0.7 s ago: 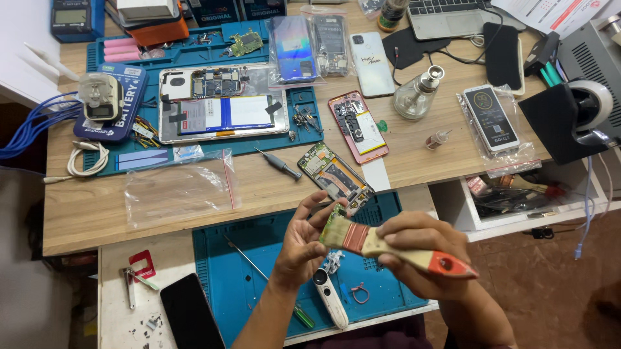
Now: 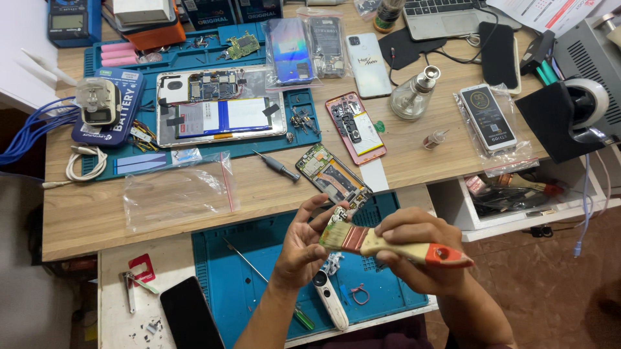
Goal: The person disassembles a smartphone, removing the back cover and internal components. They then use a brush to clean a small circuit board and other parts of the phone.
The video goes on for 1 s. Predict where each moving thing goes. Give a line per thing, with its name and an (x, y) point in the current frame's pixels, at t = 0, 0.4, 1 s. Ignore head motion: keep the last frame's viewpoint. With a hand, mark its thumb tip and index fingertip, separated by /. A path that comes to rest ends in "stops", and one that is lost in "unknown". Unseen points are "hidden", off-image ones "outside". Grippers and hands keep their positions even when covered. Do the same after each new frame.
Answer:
paint brush with orange-tipped wooden handle: (391, 247) (393, 226) (390, 252)
small green circuit board: (338, 217) (330, 230) (340, 218)
right hand: (380, 256)/(388, 240) (384, 232)/(392, 220) (378, 262)/(383, 245)

